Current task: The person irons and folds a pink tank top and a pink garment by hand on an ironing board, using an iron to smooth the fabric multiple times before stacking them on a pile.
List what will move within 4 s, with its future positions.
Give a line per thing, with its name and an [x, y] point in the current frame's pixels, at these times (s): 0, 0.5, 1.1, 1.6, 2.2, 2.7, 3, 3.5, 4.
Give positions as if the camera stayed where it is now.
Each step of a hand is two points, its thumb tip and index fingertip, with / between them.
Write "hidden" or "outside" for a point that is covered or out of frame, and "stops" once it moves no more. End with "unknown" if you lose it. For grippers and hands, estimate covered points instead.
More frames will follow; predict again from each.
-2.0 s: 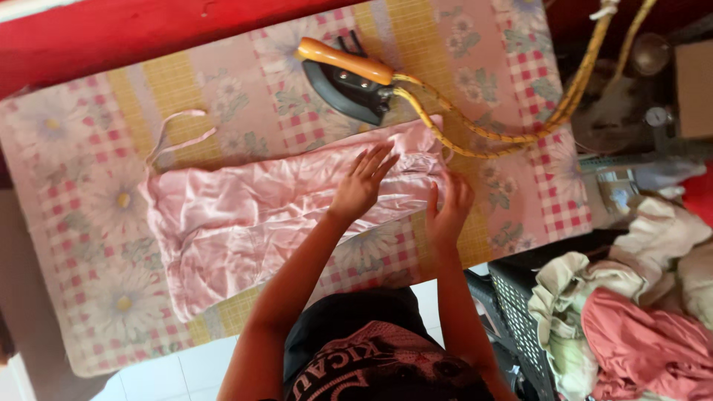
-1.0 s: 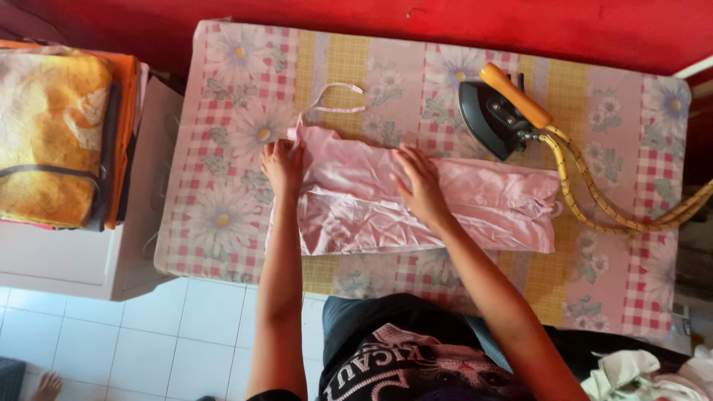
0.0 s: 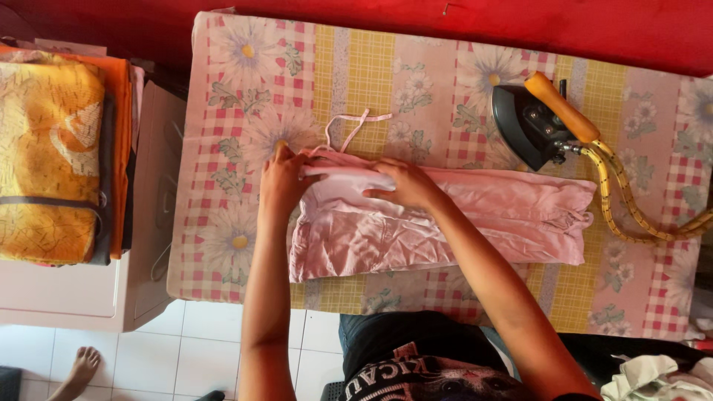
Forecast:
pink satin drawstring pants: [437, 217] [435, 217] [442, 210] [453, 215] [439, 225] stops
black iron with orange handle: [540, 121] [540, 121] [540, 121] [540, 121] [549, 117] [559, 136] [512, 225] [500, 239] [504, 224]
left hand: [323, 178]/[310, 161] [319, 166]/[320, 143] [309, 250]/[292, 243] [315, 176]/[307, 177] [360, 213]/[351, 192] [365, 212]/[359, 185] [363, 206]/[365, 183] [403, 200]/[410, 180] [397, 192]/[395, 174]
right hand: [367, 194]/[373, 174] [383, 169]/[390, 151] [367, 231]/[366, 201] [370, 252]/[378, 215] [532, 130]/[581, 98] [584, 126]/[597, 123] [538, 228]/[544, 212] [513, 251]/[539, 206] [521, 221]/[528, 223]

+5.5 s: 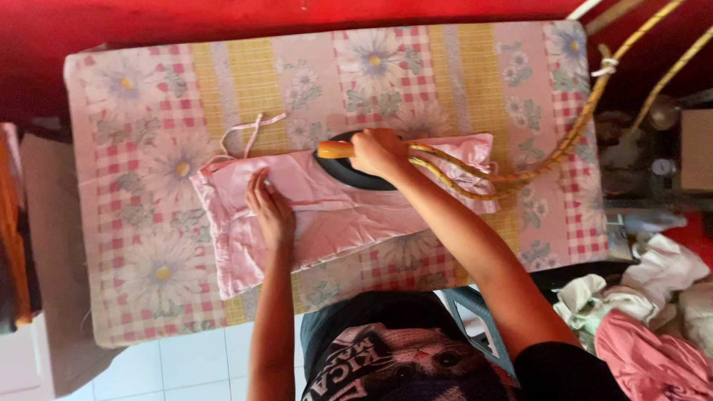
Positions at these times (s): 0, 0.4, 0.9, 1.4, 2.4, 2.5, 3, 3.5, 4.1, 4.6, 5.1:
pink satin drawstring pants: [345, 206] [345, 206] [345, 206] [345, 206] [345, 206] [345, 206] [345, 206] [345, 206] [345, 206] [332, 212] [330, 207]
black iron with orange handle: [359, 159] [421, 157] [423, 174] [407, 155] [411, 189] [408, 197] [393, 217] [398, 196] [383, 173] [329, 182] [268, 181]
left hand: [271, 187]/[266, 172] [273, 186]/[266, 172] [317, 222]/[307, 209] [367, 269]/[380, 253] [337, 268]/[331, 250] [314, 274]/[314, 262] [297, 281]/[303, 264] [295, 277]/[299, 262] [296, 277]/[295, 267] [206, 242]/[174, 238] [186, 198]/[183, 204]
right hand: [348, 149]/[364, 154] [428, 155]/[435, 149] [426, 171]/[428, 169] [408, 145]/[407, 140] [415, 184]/[415, 179] [414, 197]/[413, 192] [399, 222]/[401, 213] [390, 196]/[407, 194] [387, 165]/[384, 160] [332, 173]/[332, 164] [275, 171]/[280, 163]

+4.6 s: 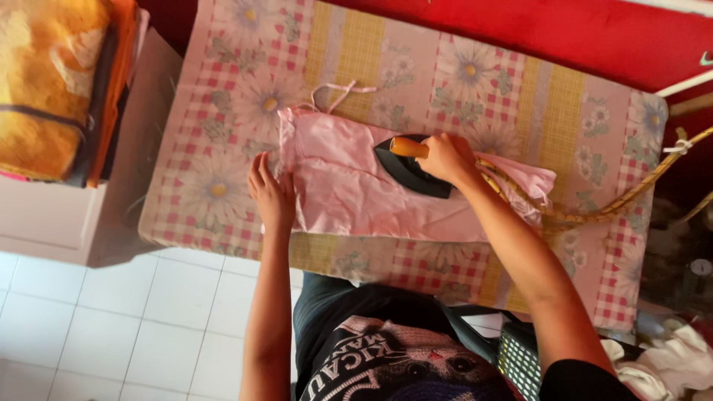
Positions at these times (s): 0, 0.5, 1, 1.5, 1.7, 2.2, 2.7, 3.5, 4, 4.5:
black iron with orange handle: [417, 162] [359, 138] [332, 125] [347, 126] [331, 128] [405, 155] [341, 202] [342, 208] [325, 179] [414, 178]
left hand: [288, 170]/[265, 153] [280, 127]/[274, 132] [278, 124]/[272, 129] [277, 124]/[269, 132] [274, 127]/[268, 131] [279, 203]/[271, 203] [261, 219]/[254, 213] [255, 237]/[252, 228] [256, 237]/[256, 231] [264, 217]/[262, 221]
right hand: [420, 156]/[420, 149] [368, 135]/[374, 130] [332, 111]/[347, 122] [355, 121]/[358, 116] [333, 122]/[346, 127] [414, 150]/[424, 146] [342, 199]/[351, 198] [344, 196]/[354, 200] [326, 166]/[337, 171] [425, 170]/[437, 170]

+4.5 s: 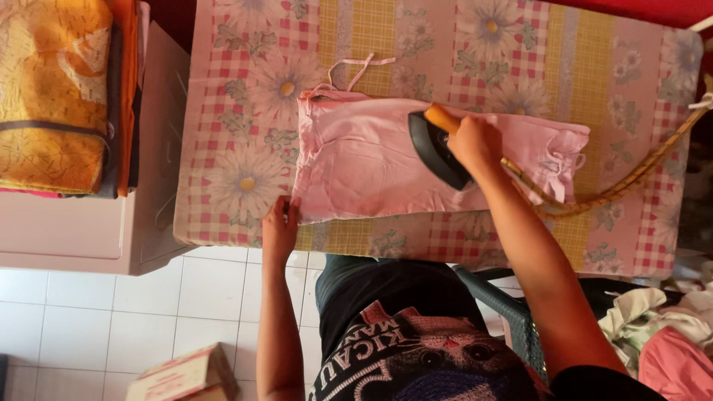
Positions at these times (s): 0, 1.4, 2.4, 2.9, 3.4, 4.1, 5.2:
pink satin drawstring pants: [429, 162] [445, 167] [453, 162] [442, 166] [443, 157] [431, 163] [431, 175]
black iron with orange handle: [446, 143] [614, 208] [624, 182] stops
left hand: [297, 200]/[294, 205] [329, 187]/[311, 171] [386, 206]/[366, 189] [330, 133]/[296, 121] [327, 87]/[324, 75] [284, 202]/[284, 194] [298, 190]/[292, 189]
right hand: [453, 134]/[465, 134] [633, 200]/[641, 203] [631, 165]/[652, 165] [543, 140]/[550, 115] [585, 140]/[587, 131] [540, 209]/[545, 202] [585, 209]/[591, 209]

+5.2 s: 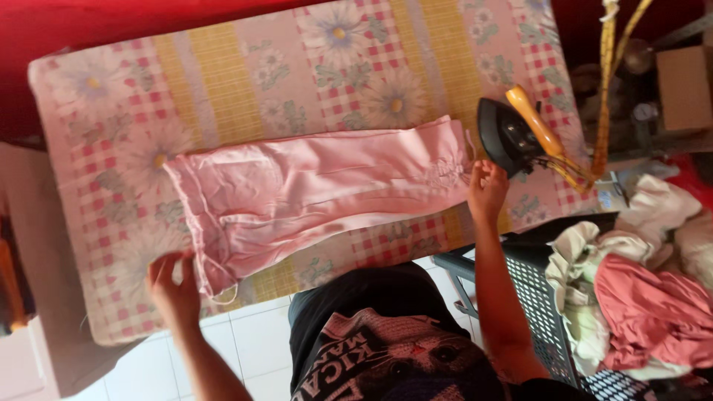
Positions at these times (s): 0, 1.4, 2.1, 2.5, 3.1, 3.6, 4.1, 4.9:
pink satin drawstring pants: [323, 189] [320, 172] [327, 171] [321, 185] [332, 181] [332, 181] [333, 173] [322, 183]
black iron with orange handle: [516, 134] [516, 134] [516, 134] [516, 134] [511, 128] [498, 126] [322, 176] [249, 171]
left hand: [190, 257]/[187, 257] [251, 230]/[215, 210] [222, 238]/[195, 226] [214, 236]/[200, 225] [416, 163]/[412, 136] [335, 182]/[313, 163] [222, 241]/[217, 243] [195, 224]/[187, 225]
right hand: [478, 163]/[484, 161] [350, 199]/[345, 172] [329, 215]/[319, 195] [389, 203]/[389, 181] [514, 116]/[531, 114] [502, 116]/[515, 95] [321, 172]/[314, 147] [247, 167]/[236, 145]

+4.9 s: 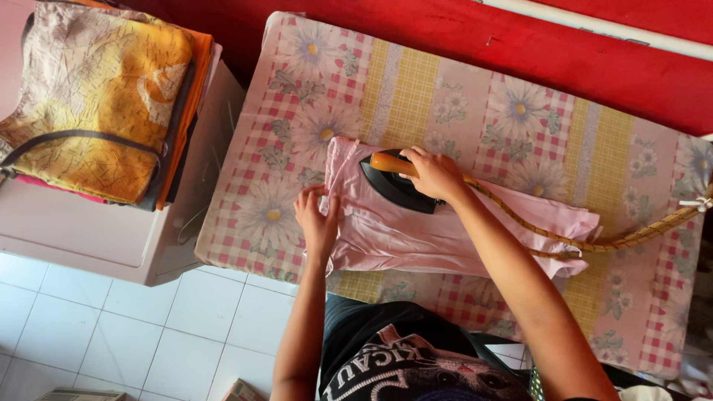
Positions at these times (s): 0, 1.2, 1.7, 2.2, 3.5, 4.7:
pink satin drawstring pants: [446, 223] [434, 220] [439, 211] [438, 212] [439, 215] [427, 226]
black iron with orange handle: [401, 178] [382, 209] [417, 226] [369, 227] [390, 245] [449, 193]
left hand: [336, 196]/[328, 193] [309, 251]/[299, 246] [298, 252]/[294, 249] [298, 252]/[294, 249] [294, 253]/[292, 247] [348, 232]/[330, 207]
right hand: [403, 174]/[405, 151] [383, 222]/[370, 203] [418, 238]/[406, 217] [379, 236]/[362, 212] [398, 255]/[390, 227] [456, 189]/[465, 173]

